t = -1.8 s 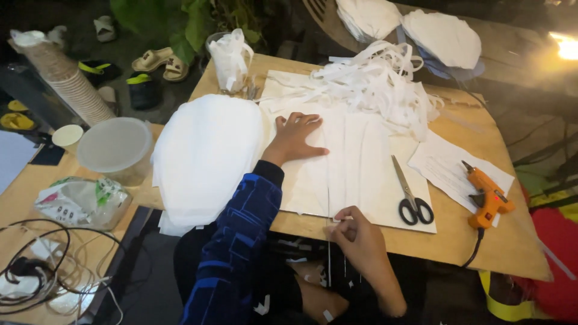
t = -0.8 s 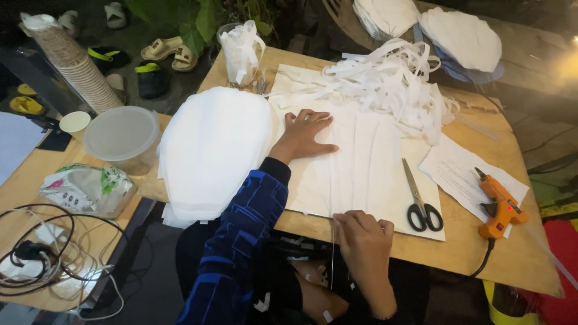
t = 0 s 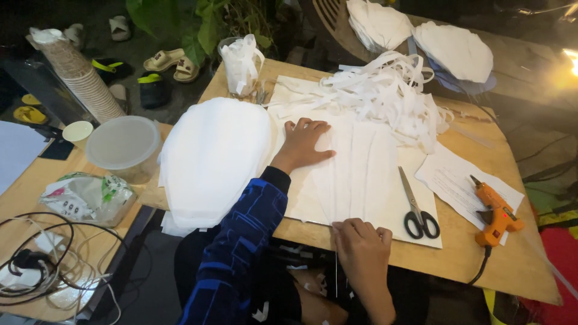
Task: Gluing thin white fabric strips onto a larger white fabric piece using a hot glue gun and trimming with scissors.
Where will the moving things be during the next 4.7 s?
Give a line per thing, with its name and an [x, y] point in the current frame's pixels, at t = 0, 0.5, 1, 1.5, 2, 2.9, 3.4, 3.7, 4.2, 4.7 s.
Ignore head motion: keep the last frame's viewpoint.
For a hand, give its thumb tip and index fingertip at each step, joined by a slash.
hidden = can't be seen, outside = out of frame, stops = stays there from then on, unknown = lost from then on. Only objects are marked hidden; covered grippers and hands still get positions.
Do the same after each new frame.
orange hot glue gun: [497, 209] [497, 209] [497, 209] [497, 209] [497, 209] [501, 202] [547, 194] [547, 178] [473, 126] [375, 118]
thin white fabric strip: [334, 188] [336, 188] [334, 188] [351, 110] hidden hidden hidden hidden hidden hidden
left hand: [334, 152]/[329, 127] [334, 154]/[328, 131] [335, 156]/[328, 131] [317, 137]/[319, 115] [327, 145]/[326, 135] [333, 147]/[324, 125] [337, 155]/[325, 122] stops
right hand: [333, 227]/[336, 227] [335, 228]/[336, 227] [335, 228]/[336, 224] [372, 99]/[371, 100] [446, 160]/[450, 165] [499, 215]/[500, 231] [531, 209]/[522, 189] [519, 200]/[516, 173] [455, 145]/[455, 127] [374, 132]/[383, 120]

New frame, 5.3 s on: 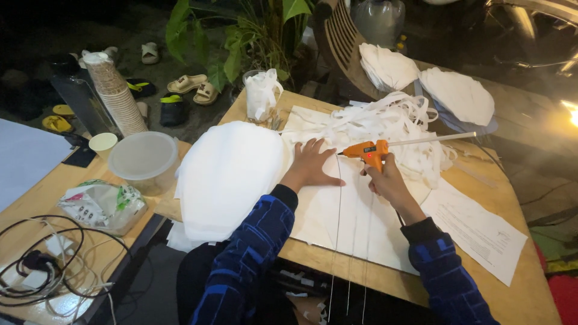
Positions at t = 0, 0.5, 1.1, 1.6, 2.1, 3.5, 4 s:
orange hot glue gun: [369, 152] [366, 150] [365, 151] [367, 151] [367, 153] [367, 162] [368, 165]
right hand: [368, 166]/[377, 159] [364, 166]/[373, 158] [362, 168]/[370, 159] [364, 168]/[373, 160] [365, 169]/[374, 162] [365, 177]/[375, 170] [364, 180]/[375, 173]

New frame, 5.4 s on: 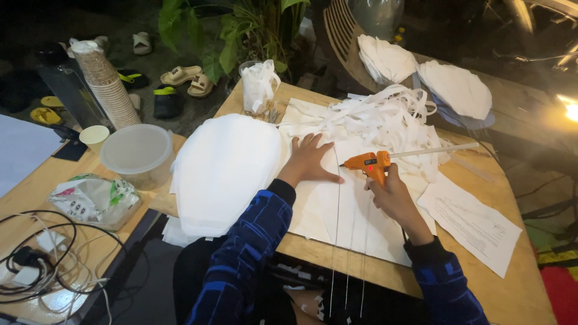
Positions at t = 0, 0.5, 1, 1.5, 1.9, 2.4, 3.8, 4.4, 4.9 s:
orange hot glue gun: [372, 163] [373, 167] [374, 169] [374, 172] [373, 173] [376, 178] [503, 234] [485, 242] [486, 245]
left hand: [346, 183]/[333, 145] [346, 185]/[333, 144] [346, 185]/[333, 144] [345, 185]/[333, 145] [345, 187]/[334, 145] [345, 189]/[334, 144] [344, 185]/[337, 140] [350, 170]/[345, 133] [341, 143]/[342, 122]
right hand: [371, 182]/[378, 172] [370, 184]/[378, 175] [372, 189]/[380, 179] [375, 195]/[382, 183] [374, 195]/[380, 182] [378, 201]/[382, 188] [504, 233]/[498, 236] [492, 250]/[510, 278] [368, 152]/[377, 139]

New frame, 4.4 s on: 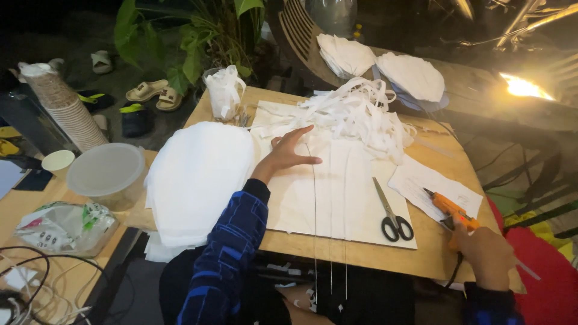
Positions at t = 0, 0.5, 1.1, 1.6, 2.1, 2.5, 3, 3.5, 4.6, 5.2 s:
thin white fabric strip: hidden hidden [315, 131] [318, 157] [309, 167] [322, 143] [329, 152] [319, 173] [312, 179] [313, 182]
left hand: [321, 161]/[313, 127] [310, 137]/[309, 117] [304, 142]/[305, 134] [302, 150]/[307, 146] [302, 151]/[308, 147] [301, 150]/[308, 148] [301, 151]/[307, 148] [301, 151]/[307, 147] [314, 157]/[307, 145] [314, 160]/[308, 144]
right hand: [458, 219]/[477, 242] [337, 144]/[344, 131] [314, 122]/[314, 129] [325, 158]/[326, 155] [306, 175]/[310, 168] [334, 142]/[335, 141] [335, 157]/[345, 158] [326, 189]/[333, 191] [315, 203]/[319, 200] [314, 208]/[318, 205]

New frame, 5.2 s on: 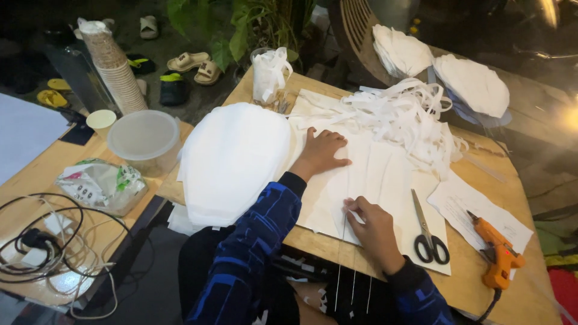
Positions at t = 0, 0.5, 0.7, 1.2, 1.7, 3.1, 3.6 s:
thin white fabric strip: [348, 184] [350, 187] [351, 189] [351, 185] [350, 185] [355, 193] [355, 193]
left hand: [351, 161]/[346, 143] [354, 176]/[348, 143] [354, 185]/[348, 143] [352, 161]/[343, 141] [342, 152]/[346, 140] [340, 164]/[340, 150] [341, 176]/[344, 156]
right hand: [345, 213]/[350, 211] [344, 213]/[351, 213] [344, 213]/[352, 213] [374, 181]/[361, 160] [360, 167]/[347, 157] [362, 219]/[366, 204] [358, 212]/[360, 204]

